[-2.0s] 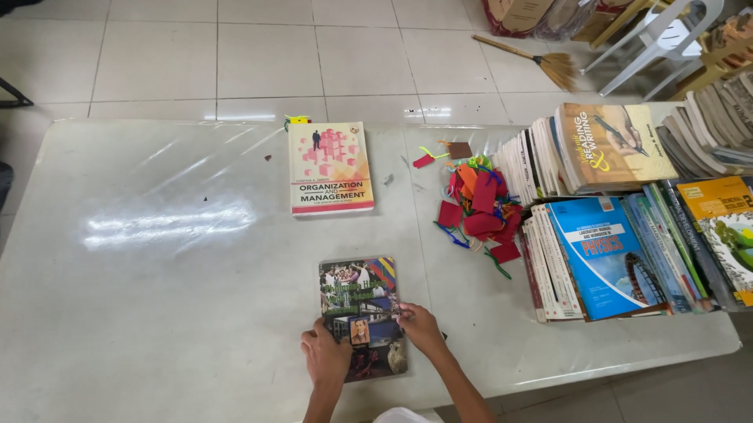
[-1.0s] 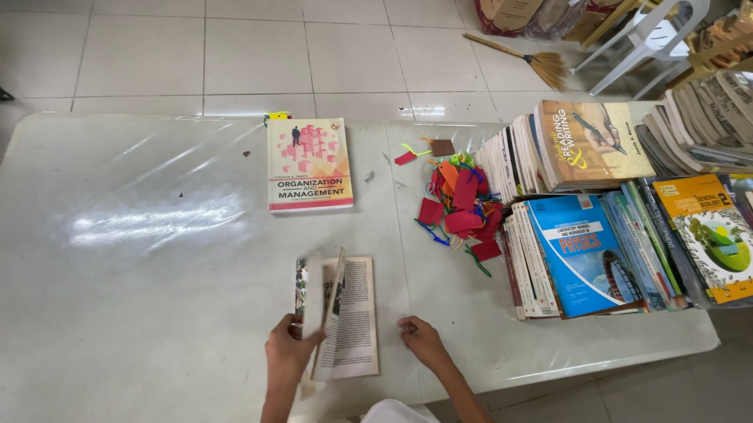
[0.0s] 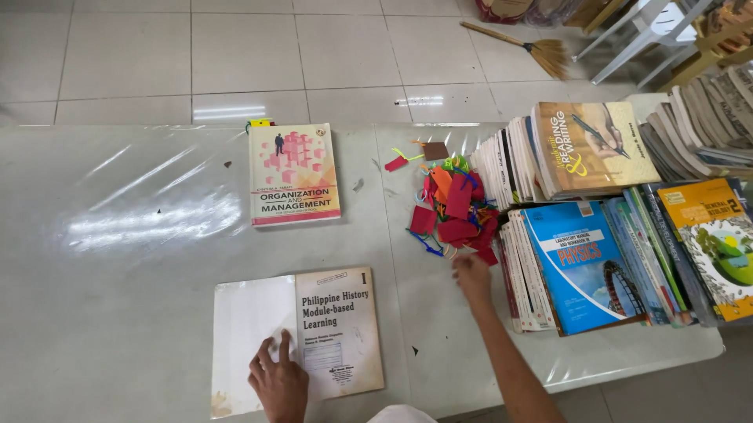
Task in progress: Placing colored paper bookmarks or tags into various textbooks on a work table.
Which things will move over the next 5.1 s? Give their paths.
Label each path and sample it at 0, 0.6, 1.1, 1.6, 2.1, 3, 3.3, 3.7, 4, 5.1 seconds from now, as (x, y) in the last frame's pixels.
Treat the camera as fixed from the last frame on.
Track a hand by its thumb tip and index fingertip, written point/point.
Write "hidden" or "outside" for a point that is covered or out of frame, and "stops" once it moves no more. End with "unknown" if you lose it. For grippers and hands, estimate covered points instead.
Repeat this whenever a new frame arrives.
Philippine History book with dark collage cover: (299, 341) (338, 315) (338, 315) (338, 315) (338, 315) (338, 315) (338, 315) (338, 315) (338, 315) (373, 309)
long red bookmark with blue yarn: (459, 196) (457, 193) (431, 229) (360, 275) (350, 272) (342, 267) (343, 267) (342, 268) (343, 267) (340, 249)
left hand: (286, 368)/(283, 334) (341, 326)/(321, 306) (371, 288)/(363, 278) (349, 301)/(347, 276) (343, 300)/(334, 275) (340, 300)/(333, 274) (341, 299)/(334, 273) (340, 300)/(334, 276) (340, 301)/(334, 275) (357, 327)/(351, 297)
right hand: (457, 262)/(454, 262) (463, 201)/(466, 205) (437, 236)/(438, 236) (378, 286)/(380, 280) (359, 291)/(351, 276) (358, 288)/(344, 269) (361, 291)/(344, 268) (359, 293)/(345, 268) (356, 289)/(344, 268) (391, 325)/(401, 293)

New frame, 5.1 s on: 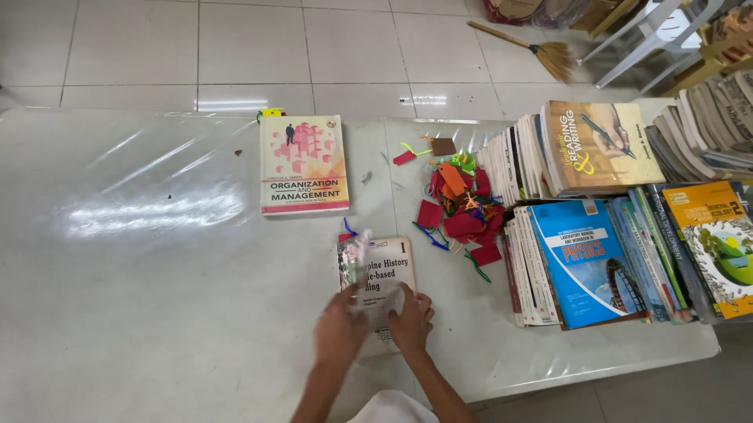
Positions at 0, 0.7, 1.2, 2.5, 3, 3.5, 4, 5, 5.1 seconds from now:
Philippine History book with dark collage cover: (376, 297) (378, 295) (347, 295) (305, 163) stops
long red bookmark with blue yarn: (346, 237) (346, 237) (323, 234) (276, 110) stops
blue Physics workbook: (586, 262) (586, 262) (586, 262) (586, 262) (586, 262) (586, 262) (577, 259) (519, 264) (509, 264)
left hand: (362, 313)/(357, 284) (381, 312)/(365, 278) (323, 305)/(317, 288) (281, 186)/(272, 175) (280, 187)/(274, 184) (267, 237)/(258, 235) (300, 305)/(301, 299) (522, 273)/(493, 250) (508, 274)/(472, 251)
right hand: (393, 314)/(404, 284) (407, 298)/(416, 297) (375, 297)/(382, 293) (351, 188)/(358, 172) (349, 180)/(351, 169) (398, 249)/(397, 246) (543, 269)/(557, 258) (558, 255)/(568, 241) (551, 254)/(558, 244)

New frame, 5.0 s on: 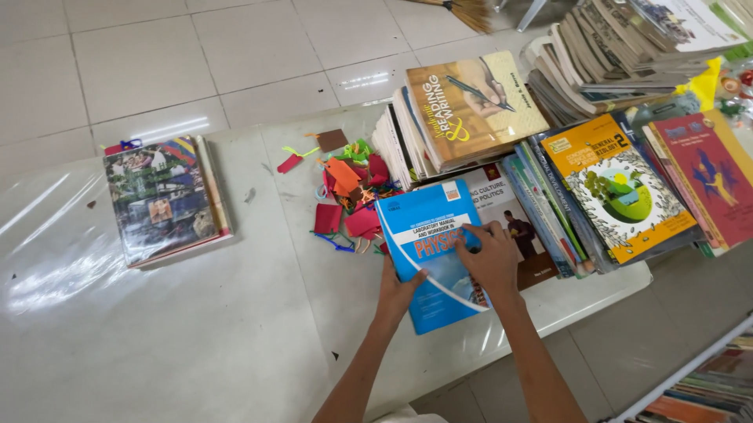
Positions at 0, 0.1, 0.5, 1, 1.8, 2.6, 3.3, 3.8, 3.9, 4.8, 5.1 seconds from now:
blue Physics workbook: (434, 255) (424, 258) (362, 286) (287, 344) (276, 342) (255, 351) (222, 370) (225, 370) (237, 365) (232, 356) (232, 356)
short red bookmark with green yarn: (327, 219) (327, 219) (327, 219) (327, 219) (327, 219) (327, 219) (327, 219) (327, 219) (328, 217) (242, 317) (229, 313)
left hand: (426, 269)/(400, 248) (412, 274)/(378, 253) (337, 306)/(310, 280) (247, 373)/(220, 353) (214, 389)/(212, 369) (276, 394)/(265, 365) (241, 393)/(214, 351) (255, 356)/(240, 330) (259, 346)/(249, 324) (230, 318)/(233, 311) (227, 315)/(232, 310)
right hand: (458, 243)/(467, 225) (450, 244)/(457, 231) (387, 272)/(390, 257) (324, 323)/(324, 314) (318, 346)/(323, 326) (189, 401)/(180, 384) (286, 353)/(275, 338) (340, 229)/(346, 231) (341, 227)/(344, 232) (248, 304)/(231, 292) (232, 298)/(241, 268)

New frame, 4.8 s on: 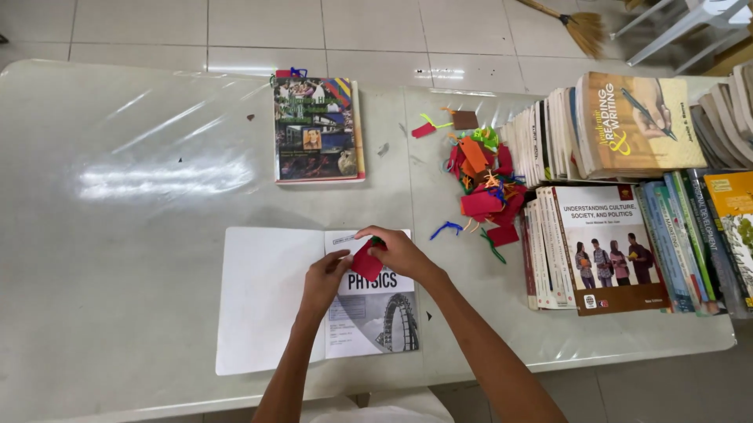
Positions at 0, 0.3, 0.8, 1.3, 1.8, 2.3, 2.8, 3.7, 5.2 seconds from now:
blue Physics workbook: (325, 295) (325, 295) (325, 295) (325, 295) (325, 295) (325, 295) (327, 292) (368, 292) (335, 199)
short red bookmark with green yarn: (367, 261) (352, 254) (341, 233) (340, 231) (337, 230) (335, 232) (337, 233) (341, 225) (301, 124)
left hand: (348, 259)/(346, 254) (343, 256)/(344, 252) (328, 254)/(326, 238) (332, 265)/(327, 240) (335, 273)/(327, 247) (326, 277)/(320, 252) (263, 302)/(233, 271) (411, 286)/(393, 268) (300, 206)/(288, 189)
right hand: (371, 251)/(357, 235) (354, 242)/(366, 217) (349, 242)/(351, 242) (342, 241)/(352, 229) (343, 255)/(332, 237) (346, 256)/(330, 239) (347, 256)/(332, 243) (414, 265)/(414, 252) (372, 195)/(369, 196)

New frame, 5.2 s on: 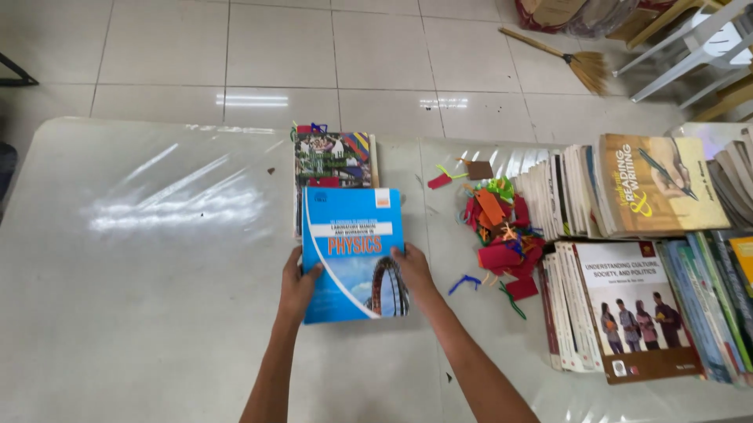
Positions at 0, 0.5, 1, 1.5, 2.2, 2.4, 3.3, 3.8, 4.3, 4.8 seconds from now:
blue Physics workbook: (354, 254) (339, 177) (340, 180) (347, 187) stops
short red bookmark with green yarn: (322, 182) (307, 119) (309, 122) (323, 131) stops
orange General Biology 2 book: (745, 258) (745, 258) (745, 258) (745, 258) (745, 258) (745, 258) (745, 258) (726, 287) (700, 300) (641, 341)
left hand: (320, 263)/(307, 244) (303, 206)/(290, 187) (302, 221)/(282, 207) (295, 344)/(297, 331) (382, 419)/(383, 405) outside/(401, 412) (626, 383)/(624, 379) outside/(738, 303) outside/(733, 304) (699, 389)/(669, 348)
right hand: (391, 247)/(388, 247) (372, 202)/(380, 182) (380, 216)/(396, 199) (452, 344)/(451, 336) (576, 396)/(569, 386) (606, 406)/(598, 397) outside outside outside outside

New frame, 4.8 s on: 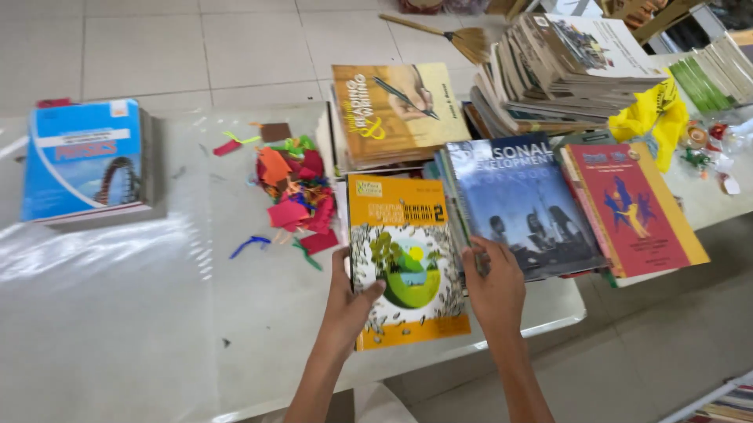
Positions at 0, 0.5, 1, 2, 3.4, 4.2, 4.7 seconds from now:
orange General Biology 2 book: (406, 261) (282, 329) (227, 347) (187, 322) (110, 322) (89, 328) (83, 327)
left hand: (382, 284)/(360, 250) (219, 365)/(209, 326) (173, 376)/(162, 346) (98, 356)/(105, 337) (49, 332)/(61, 301) (16, 352)/outside outside/(27, 327)
right hand: (465, 248)/(472, 238) (309, 314)/(324, 306) (245, 343)/(254, 325) (225, 326)/(233, 310) (107, 376)/(114, 354) (131, 384)/(136, 354) (264, 268)/(259, 262)

